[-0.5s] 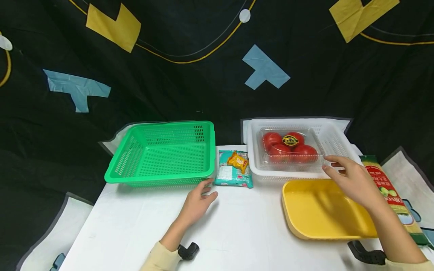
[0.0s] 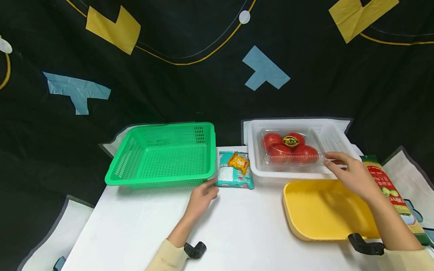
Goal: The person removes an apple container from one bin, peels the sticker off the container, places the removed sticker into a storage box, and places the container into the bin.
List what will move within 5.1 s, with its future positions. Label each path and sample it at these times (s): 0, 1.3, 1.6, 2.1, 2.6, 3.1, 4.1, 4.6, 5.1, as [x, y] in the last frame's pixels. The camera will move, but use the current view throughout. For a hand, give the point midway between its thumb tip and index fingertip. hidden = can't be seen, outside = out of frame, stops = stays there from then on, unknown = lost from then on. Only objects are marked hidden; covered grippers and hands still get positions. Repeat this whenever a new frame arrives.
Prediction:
left hand: [212, 182] [213, 183] [214, 183] [214, 183] [221, 184] [238, 175] [249, 161] stops
right hand: [319, 158] [312, 146] [311, 147] [311, 147] [310, 147] [310, 147] [308, 145] [310, 147] [306, 150]

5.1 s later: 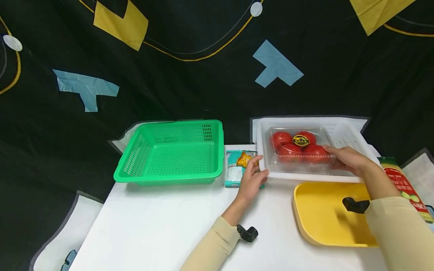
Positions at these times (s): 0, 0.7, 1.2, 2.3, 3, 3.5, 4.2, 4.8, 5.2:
clear plastic container of red fruit: [300, 148] [300, 144] [305, 144] [307, 139] [307, 138] [304, 141] [295, 148] [284, 158] [281, 162]
black and yellow sticker: [301, 141] [299, 137] [305, 136] [307, 130] [308, 129] [305, 132] [296, 140] [285, 151] [281, 155]
left hand: [259, 162] [260, 161] [259, 162] [259, 162] [260, 162] [255, 160] [239, 155] [232, 157] [234, 162]
right hand: [319, 150] [317, 142] [322, 143] [326, 140] [330, 139] [329, 142] [321, 152] [312, 164] [311, 169]

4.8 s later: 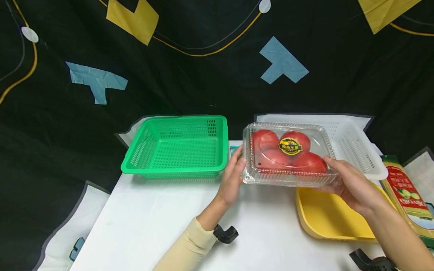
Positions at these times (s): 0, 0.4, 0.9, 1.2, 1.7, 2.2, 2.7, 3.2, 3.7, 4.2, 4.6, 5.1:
clear plastic container of red fruit: [289, 154] [285, 157] [281, 165] [279, 172] [271, 183] [262, 197] [254, 208] [248, 211] stops
black and yellow sticker: [290, 147] [286, 150] [282, 158] [279, 165] [271, 177] [262, 190] [253, 201] [249, 205] stops
left hand: [238, 152] [239, 157] [235, 165] [233, 172] [224, 183] [215, 193] [209, 204] [207, 207] stops
right hand: [315, 160] [314, 165] [313, 173] [311, 177] [305, 190] [294, 207] [287, 219] [281, 224] [279, 217] [274, 201] [267, 195] [251, 195]

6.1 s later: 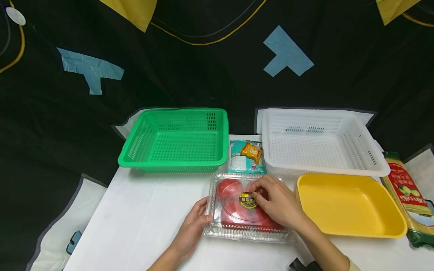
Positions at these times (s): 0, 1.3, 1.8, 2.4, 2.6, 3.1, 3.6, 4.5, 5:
black and yellow sticker: [248, 200] [249, 202] [248, 204] [256, 203] [260, 198] [266, 193] [276, 191] [297, 191] [304, 199]
right hand: [246, 193] [249, 197] [250, 200] [257, 197] [261, 193] [267, 187] [277, 184] [296, 183] [302, 189]

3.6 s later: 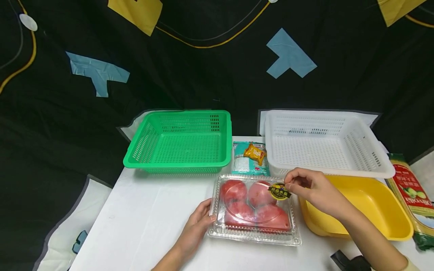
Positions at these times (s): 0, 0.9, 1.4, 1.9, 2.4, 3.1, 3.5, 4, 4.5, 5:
black and yellow sticker: [279, 191] [300, 192] [308, 200] [315, 202] [324, 204] [325, 208] stops
right hand: [280, 185] [300, 184] [305, 190] [312, 192] [319, 194] [319, 198] [316, 198] [316, 199] [317, 199] [315, 194]

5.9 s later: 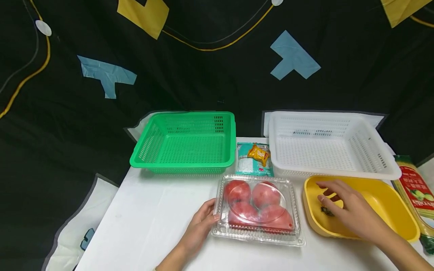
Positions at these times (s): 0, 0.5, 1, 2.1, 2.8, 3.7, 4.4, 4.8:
left hand: [214, 207] [214, 206] [214, 206] [214, 206] [216, 205] [213, 205] [203, 193] [186, 173]
right hand: [309, 191] [298, 198] [290, 203] [280, 208] [284, 208] [286, 213] stops

